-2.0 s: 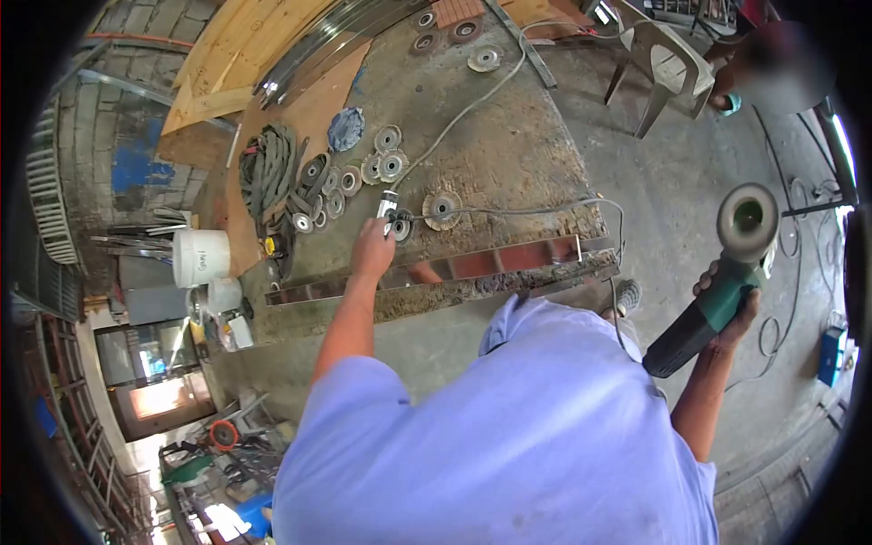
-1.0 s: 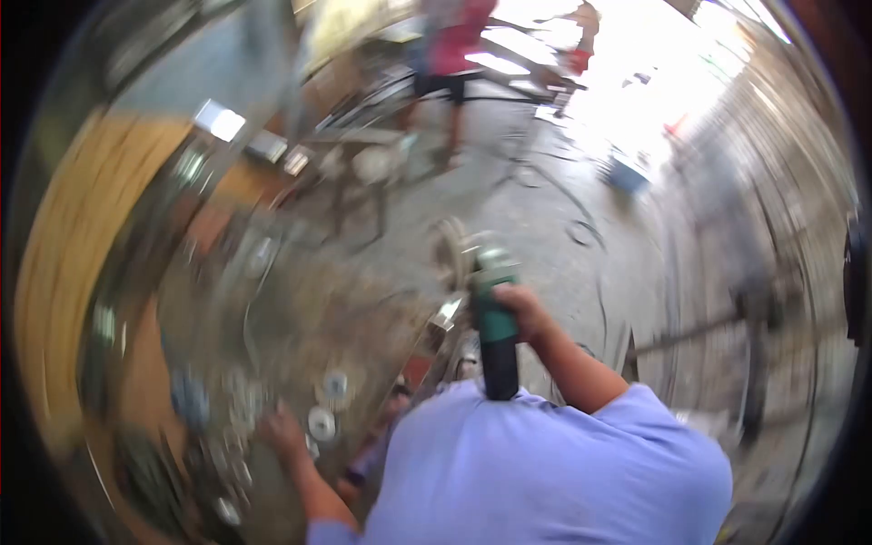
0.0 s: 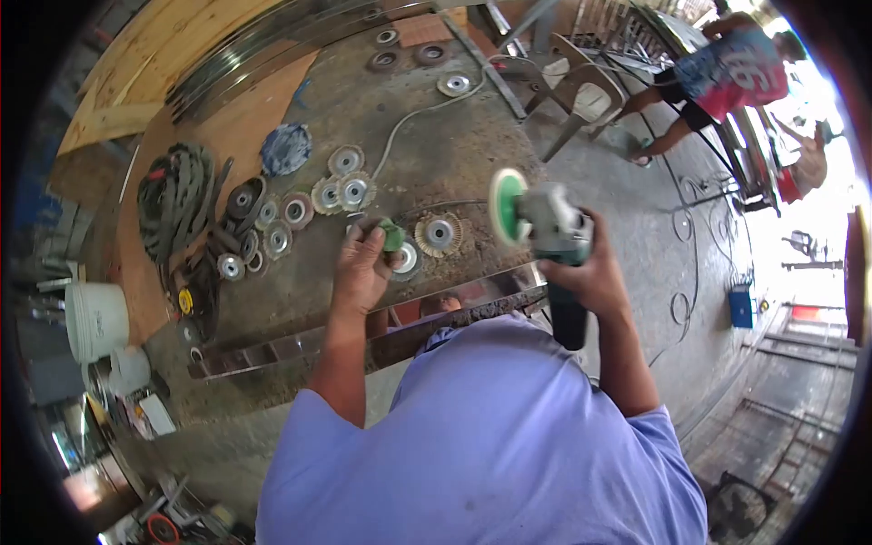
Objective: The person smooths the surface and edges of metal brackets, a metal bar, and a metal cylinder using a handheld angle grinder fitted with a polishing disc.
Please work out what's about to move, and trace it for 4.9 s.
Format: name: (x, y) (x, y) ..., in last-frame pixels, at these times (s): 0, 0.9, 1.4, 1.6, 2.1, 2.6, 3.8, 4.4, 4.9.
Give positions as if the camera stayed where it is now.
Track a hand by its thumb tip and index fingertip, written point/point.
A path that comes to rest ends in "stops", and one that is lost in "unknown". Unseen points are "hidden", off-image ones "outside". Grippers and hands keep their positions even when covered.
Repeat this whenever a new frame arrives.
green angle grinder with polishing disc: (556, 243) (534, 244) (545, 234) (575, 251) (601, 258) (625, 281) (674, 344) (709, 312) (657, 259)
green lump of polishing compound: (390, 234) (459, 227) (468, 234) (400, 233) (307, 284) stops
white power strip: (356, 222) (356, 222) (356, 222) (356, 222) (356, 222) (356, 222) (378, 246) stops
black plug on grey cord: (395, 222) (395, 222) (395, 222) (395, 222) (395, 222) (364, 200) hidden (432, 247) hidden
long polished metal bar: (381, 320) (381, 320) (381, 320) (381, 320) (381, 320) (381, 320) (381, 320) (440, 310) (446, 304)
left hand: (374, 233)/(377, 218) (457, 221)/(461, 212) (483, 233)/(481, 228) (409, 235)/(399, 224) (390, 241)/(381, 231) (366, 212)/(355, 200) (409, 258)/(383, 232) (525, 283)/(508, 275) (507, 269)/(490, 272)
right hand: (539, 266)/(575, 209) (515, 266)/(553, 210) (528, 254)/(563, 205) (593, 240)/(556, 221) (625, 261)/(591, 237) (646, 286)/(621, 261) (687, 326)/(685, 324) (712, 304)/(713, 294) (663, 285)/(654, 232)

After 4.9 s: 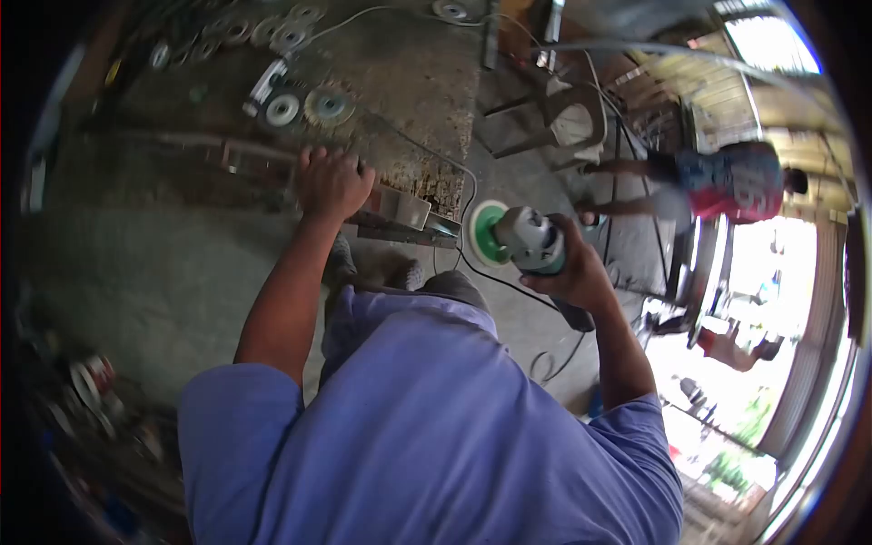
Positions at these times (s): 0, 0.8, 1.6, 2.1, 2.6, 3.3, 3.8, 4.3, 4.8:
green angle grinder with polishing disc: (535, 249) (473, 210) (469, 204) (464, 197) (470, 182) (478, 214) (473, 222) (468, 224) (489, 217)
long polished metal bar: (286, 170) (352, 165) (355, 161) (359, 159) (357, 158) (357, 161) (356, 162) (344, 167) (333, 172)
left hand: (363, 167)/(348, 165) (363, 167)/(333, 151) (350, 163)/(330, 159) (357, 166)/(340, 161) (353, 170)/(337, 166) (356, 165)/(336, 160) (356, 164)/(336, 161) (350, 165)/(330, 160) (352, 163)/(329, 156)
right hand: (527, 282)/(549, 219) (498, 231)/(450, 179) (496, 225)/(448, 173) (486, 221)/(439, 170) (498, 207)/(454, 153) (505, 231)/(464, 183) (500, 238)/(454, 191) (496, 243)/(452, 191) (516, 238)/(482, 183)

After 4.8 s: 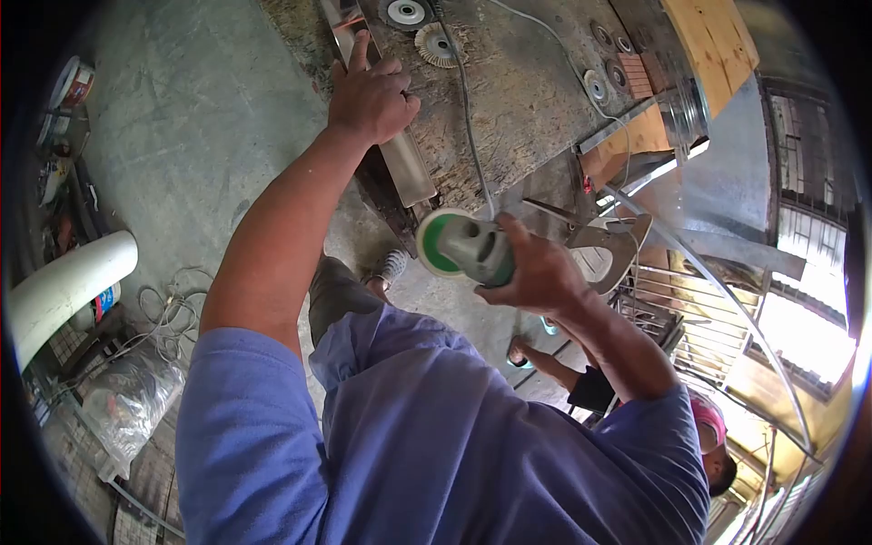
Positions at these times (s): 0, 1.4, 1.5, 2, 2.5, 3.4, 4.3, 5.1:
green angle grinder with polishing disc: (480, 253) (435, 364) (423, 362) (390, 307) (410, 277) (368, 296) (465, 356) (344, 288)
long polished metal bar: (381, 109) (334, 37) (341, 29) (351, 45) (349, 49) (354, 55) outside outside
left hand: (412, 98)/(401, 77) (417, 114)/(403, 108) (419, 118)/(404, 110) (429, 131)/(415, 121) (428, 134)/(419, 125) (432, 132)/(420, 124) (437, 86)/(440, 76) (444, 18)/(451, 6)
right hand: (486, 294)/(501, 219) (457, 370)/(431, 343) (444, 365)/(420, 338) (419, 313)/(403, 278) (446, 275)/(408, 257) (383, 284)/(390, 290) (501, 389)/(484, 341) (368, 340)/(384, 285)

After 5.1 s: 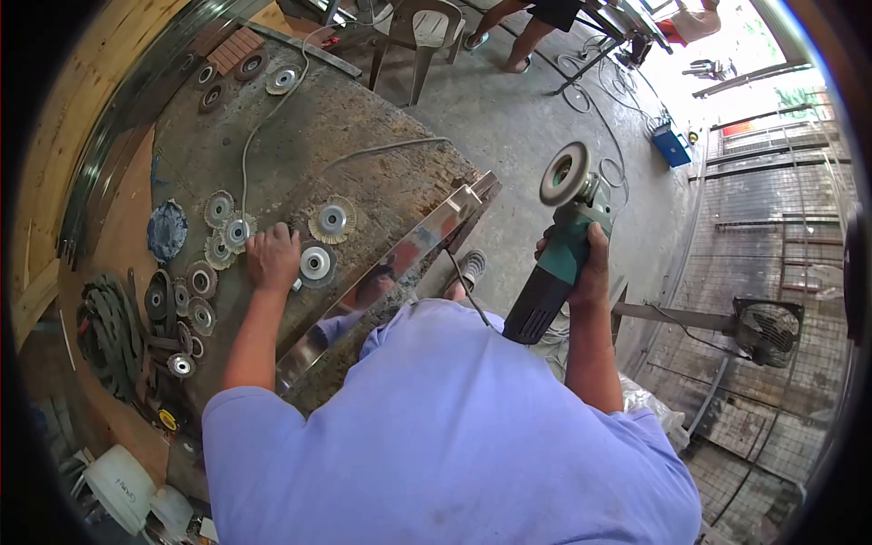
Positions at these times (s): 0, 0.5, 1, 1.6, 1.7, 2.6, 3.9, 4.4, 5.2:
green angle grinder with polishing disc: (570, 238) (520, 234) (487, 218) (418, 213) (421, 212) (463, 207) (509, 225) (521, 234) (554, 243)
green lump of polishing compound: hidden hidden (245, 328) (334, 224) (337, 220) (249, 285) (241, 316) stops
white power strip: (286, 272) (282, 274) (261, 290) stops
black plug on grey cord: (287, 251) (287, 251) (287, 251) (287, 251) (287, 251) (287, 251) (217, 277) (228, 286) (274, 278)
left hand: (298, 238)/(282, 239) (289, 238)/(271, 222) (252, 328)/(238, 321) (336, 235)/(330, 210) (344, 230)/(336, 206) (258, 289)/(242, 275) (227, 275)/(224, 276) (235, 288)/(225, 291) (404, 264)/(388, 235)
right hand: (596, 224)/(559, 217) (545, 216)/(508, 209) (494, 192)/(476, 188) (397, 245)/(449, 181) (398, 243)/(453, 180) (451, 213)/(470, 173) (540, 212)/(497, 204) (541, 213)/(513, 216) (542, 263)/(568, 220)

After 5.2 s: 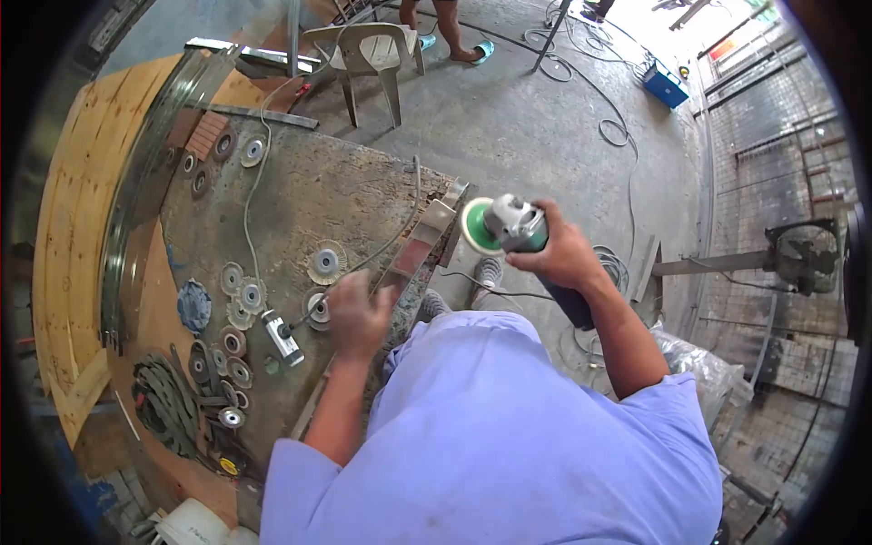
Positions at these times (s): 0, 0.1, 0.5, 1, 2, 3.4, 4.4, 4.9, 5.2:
green angle grinder with polishing disc: (523, 234) (511, 240) (482, 230) (477, 212) (458, 198) (425, 257) (435, 275) (535, 242) (536, 259)
long polished metal bar: (388, 286) (382, 302) (375, 302) (379, 303) (377, 308) (351, 313) (378, 292) (394, 288) (390, 286)
left hand: (388, 292)/(364, 271) (415, 282)/(388, 260) (413, 276)/(380, 267) (415, 280)/(383, 268) (414, 280)/(381, 268) (343, 290)/(337, 257) (353, 285)/(351, 254) (408, 289)/(388, 253) (391, 280)/(378, 262)
right hand: (513, 260)/(536, 205) (504, 271)/(524, 214) (479, 258)/(493, 203) (476, 236)/(483, 187) (462, 224)/(466, 173) (438, 290)/(441, 228) (443, 312)/(453, 252) (519, 259)/(554, 231) (524, 280)/(555, 242)

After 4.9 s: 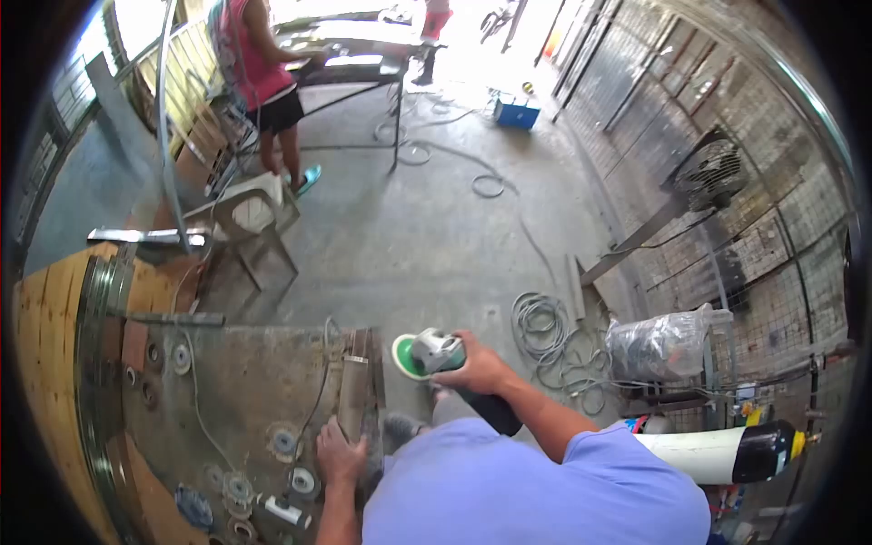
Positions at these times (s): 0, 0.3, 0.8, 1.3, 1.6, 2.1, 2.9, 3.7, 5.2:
green angle grinder with polishing disc: (444, 357) (452, 371) (398, 377) (376, 372) (379, 373) (374, 371) (432, 387) (387, 319) (338, 332)
long polished metal bar: (352, 443) (347, 442) (348, 436) (348, 436) (348, 436) (348, 436) (348, 436) (344, 462) (346, 434)
left hand: (363, 439)/(332, 416) (345, 437)/(328, 426) (429, 404)/(458, 412) (390, 400)/(443, 392) (389, 399)/(442, 395) (389, 398)/(434, 396) (452, 451)/(456, 439) (322, 423)/(326, 436) (323, 445)/(325, 460)
right hand: (436, 380)/(458, 335) (449, 396)/(462, 346) (406, 406)/(410, 350) (382, 400)/(388, 346) (381, 399)/(389, 346) (378, 402)/(391, 347) (438, 412)/(447, 362) (416, 320)/(379, 296) (349, 307)/(317, 345)

